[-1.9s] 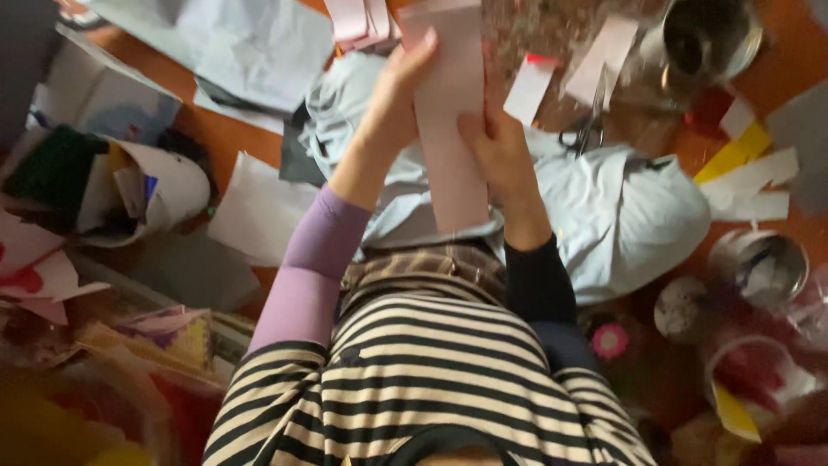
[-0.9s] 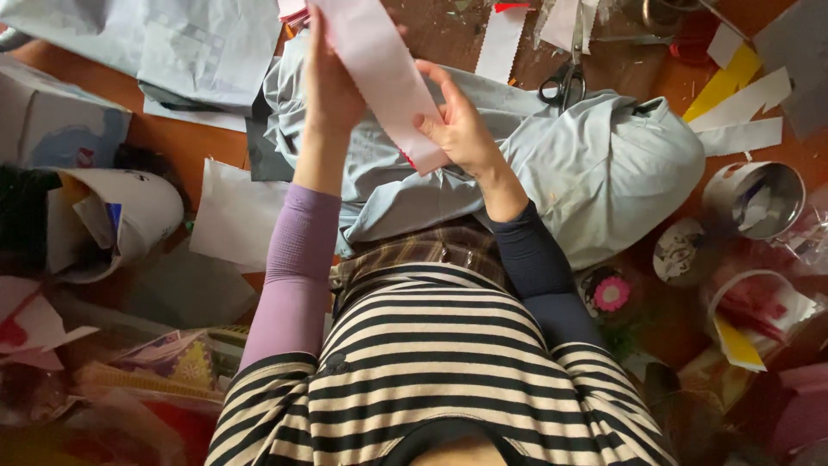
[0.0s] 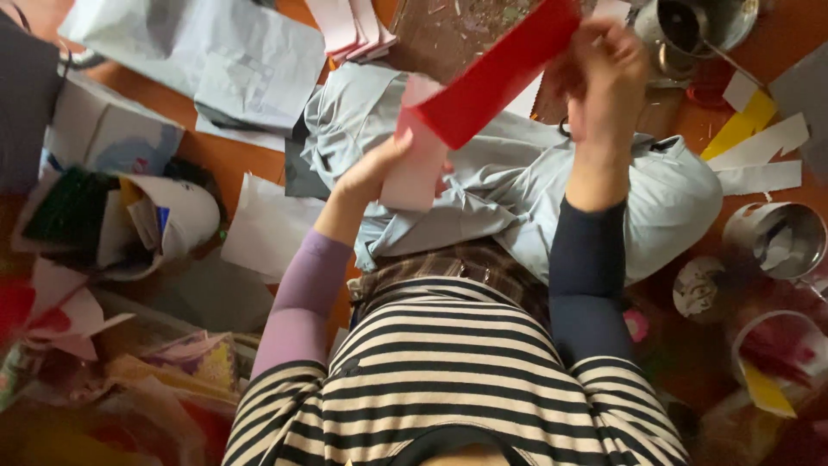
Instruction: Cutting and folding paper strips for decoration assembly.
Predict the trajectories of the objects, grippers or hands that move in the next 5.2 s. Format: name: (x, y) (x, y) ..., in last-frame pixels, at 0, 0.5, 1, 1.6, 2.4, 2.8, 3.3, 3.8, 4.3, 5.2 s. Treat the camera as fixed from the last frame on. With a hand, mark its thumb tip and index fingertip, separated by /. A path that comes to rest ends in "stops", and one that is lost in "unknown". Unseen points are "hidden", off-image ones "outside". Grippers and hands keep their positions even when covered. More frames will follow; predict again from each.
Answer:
bunch of red-and-white paper strips: (433, 136) (450, 150) (449, 146) (457, 142) (458, 145) (458, 133) (454, 131) (449, 140) (475, 121) (460, 199)
left hand: (396, 127)/(440, 134) (436, 158)/(467, 155) (438, 167)/(464, 144) (430, 123)/(469, 116) (443, 126)/(464, 116) (452, 122)/(470, 104) (451, 113)/(458, 88) (440, 123)/(453, 107) (429, 142)/(436, 135) (455, 154)/(480, 142)
right hand: (588, 24)/(571, 33) (489, 126)/(492, 106) (479, 129)/(482, 124) (478, 143)/(483, 135) (479, 120)/(501, 97) (480, 116)/(482, 100) (481, 107)/(483, 100) (476, 119)/(477, 107) (539, 145)/(527, 75) (489, 116)/(489, 116)

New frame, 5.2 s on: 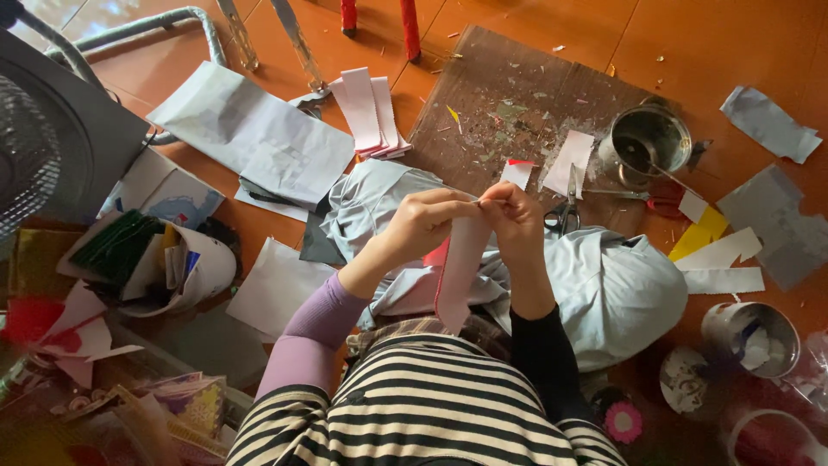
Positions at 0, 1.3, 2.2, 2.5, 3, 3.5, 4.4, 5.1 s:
bunch of red-and-white paper strips: (459, 259) (455, 208) (409, 190) (422, 241) (434, 244) (433, 248) hidden (431, 221)
black-handled scissors: (568, 207) (568, 207) (568, 207) (568, 207) (609, 204) (693, 297) (698, 306) hidden
red-handled scissors: (656, 201) (656, 201) (656, 201) (656, 201) (656, 201) (656, 201) outside outside
left hand: (457, 221)/(475, 210) (453, 161)/(473, 153) (373, 137)/(395, 126) (406, 191)/(428, 196) (432, 192)/(444, 196) (436, 197)/(446, 206) unknown
right hand: (484, 201)/(484, 202) (460, 191)/(458, 181) (434, 224)/(440, 209) (502, 227)/(510, 233) (582, 235)/(592, 229) (695, 325)/(694, 316) (686, 218)/(688, 218) (788, 255)/(800, 246)

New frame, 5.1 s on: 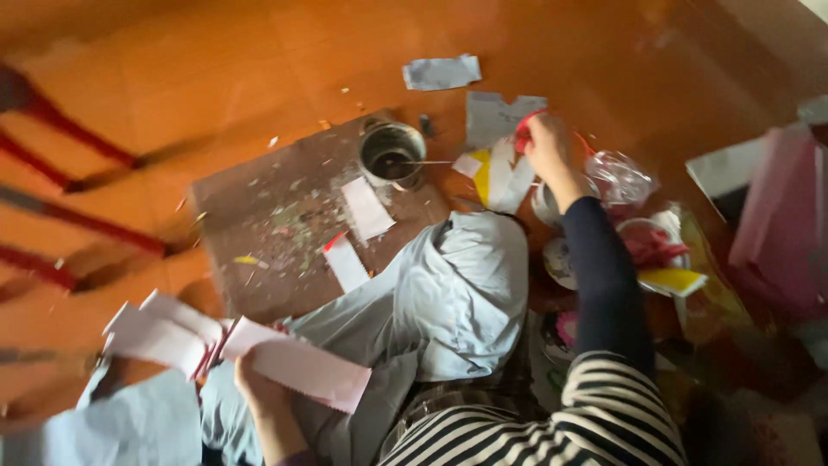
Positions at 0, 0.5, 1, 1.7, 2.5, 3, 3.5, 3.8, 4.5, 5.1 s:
bunch of red-and-white paper strips: (298, 365) (280, 447) outside outside outside outside (292, 419) (267, 408) outside outside
red-handled scissors: (525, 131) (366, 263) (302, 459) outside outside outside (314, 352) (316, 381) outside outside
left hand: (246, 353)/(262, 324) (208, 432)/(182, 410) outside outside outside outside outside/(258, 441) (250, 449)/(234, 433) (212, 465)/(218, 422) outside/(210, 443)
right hand: (522, 138)/(522, 128) (390, 252)/(390, 223) (320, 457)/(295, 440) outside/(311, 463) outside outside/(275, 457) (315, 349)/(314, 322) (313, 367)/(315, 349) outside (356, 460)/(320, 438)

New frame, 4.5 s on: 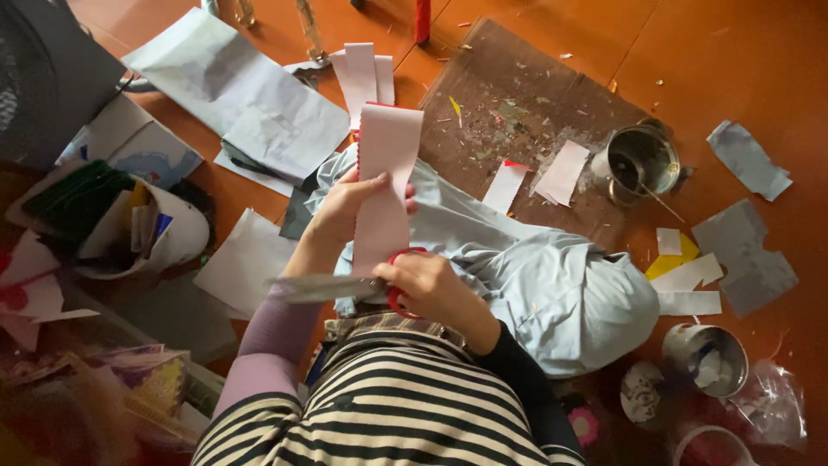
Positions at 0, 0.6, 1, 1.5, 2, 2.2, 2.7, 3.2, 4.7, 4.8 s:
bunch of red-and-white paper strips: (386, 188) (373, 196) (374, 193) (394, 210) (417, 178) (437, 181) (465, 211) (512, 199) stops
red-handled scissors: (369, 287) (452, 251) (455, 252) (456, 242) (563, 216) (597, 235) (583, 261) stops
red and gold paper horse: (422, 18) (422, 18) (422, 18) (422, 18) (422, 18) (422, 18) hidden hidden outside outside
left hand: (381, 176)/(402, 164) (368, 171)/(383, 167) (370, 175)/(386, 176) (395, 210)/(399, 219) (422, 164)/(439, 171) (439, 155)/(461, 174) (484, 191)/(492, 202) (482, 218)/(491, 216) outside outside
right hand: (389, 288)/(379, 271) (461, 280)/(432, 248) (470, 280)/(438, 250) (471, 260)/(437, 256) (549, 226)/(558, 230) (593, 246)/(596, 247) (487, 210)/(486, 204) (537, 193)/(539, 195) (482, 210)/(497, 198) (484, 210)/(499, 198)

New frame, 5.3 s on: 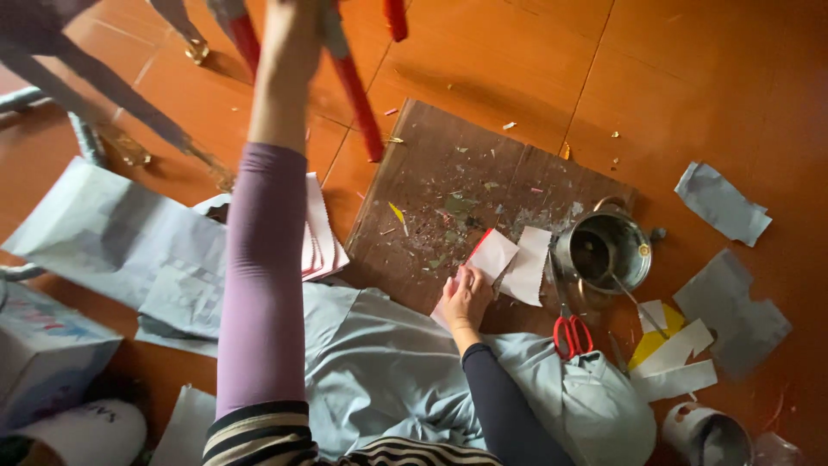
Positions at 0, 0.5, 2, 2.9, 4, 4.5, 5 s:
bunch of red-and-white paper strips: (476, 272) (457, 285) (446, 309) (460, 281) (438, 269) stops
red and gold paper horse: (323, 32) (448, 169) (483, 235) (374, 208) stops
glue brush: (634, 302) (634, 302) (634, 302) (608, 278) (558, 260) (386, 277) (389, 252)
single red-and-white paper strip: hidden hidden hidden hidden (389, 261) (391, 246) (398, 247)
left hand: outside (479, 177)/(478, 166) (375, 247)/(355, 208) (422, 298)/(416, 284) (374, 275)/(374, 272) (387, 279)/(390, 276) (400, 278)/(405, 278)
right hand: (449, 278)/(462, 264) (456, 280)/(474, 261) (456, 265)/(463, 250) (600, 288)/(602, 287) (550, 293)/(546, 285) (413, 306)/(408, 286) (407, 274)/(406, 267)

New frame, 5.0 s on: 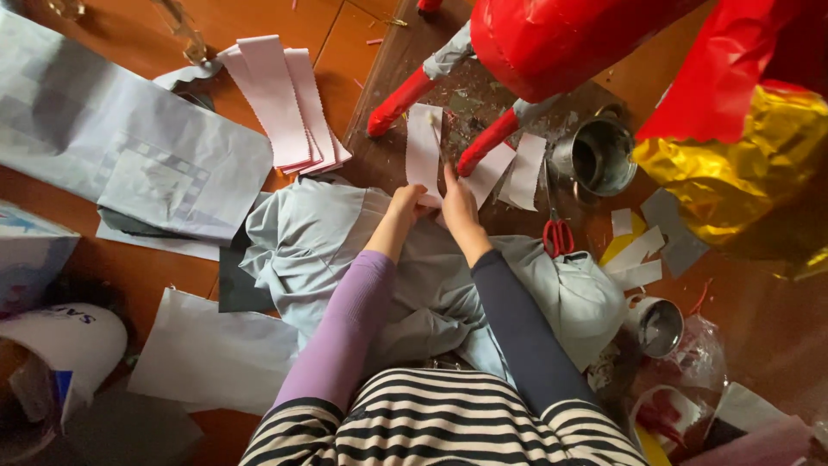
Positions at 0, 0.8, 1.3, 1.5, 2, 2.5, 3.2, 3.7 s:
glue brush: (442, 155) (460, 236) (452, 154) (442, 143) (449, 132) (618, 177) (646, 194) hidden
single red-and-white paper strip: (423, 153) (431, 149) (427, 151) (423, 153) (426, 149) (424, 151) (465, 174) (538, 208)
left hand: (425, 186)/(429, 187) (423, 181)/(429, 181) (422, 183)/(427, 183) (420, 183)/(425, 183) (422, 180)/(429, 181) (421, 170)/(426, 173) (433, 178)/(440, 166) (432, 181)/(439, 163)
right hand: (448, 181)/(444, 174) (473, 262)/(470, 251) (453, 181)/(451, 162) (443, 172)/(442, 150) (448, 167)/(450, 149) (594, 199)/(609, 183) (494, 191)/(495, 181) (698, 216)/(697, 206)

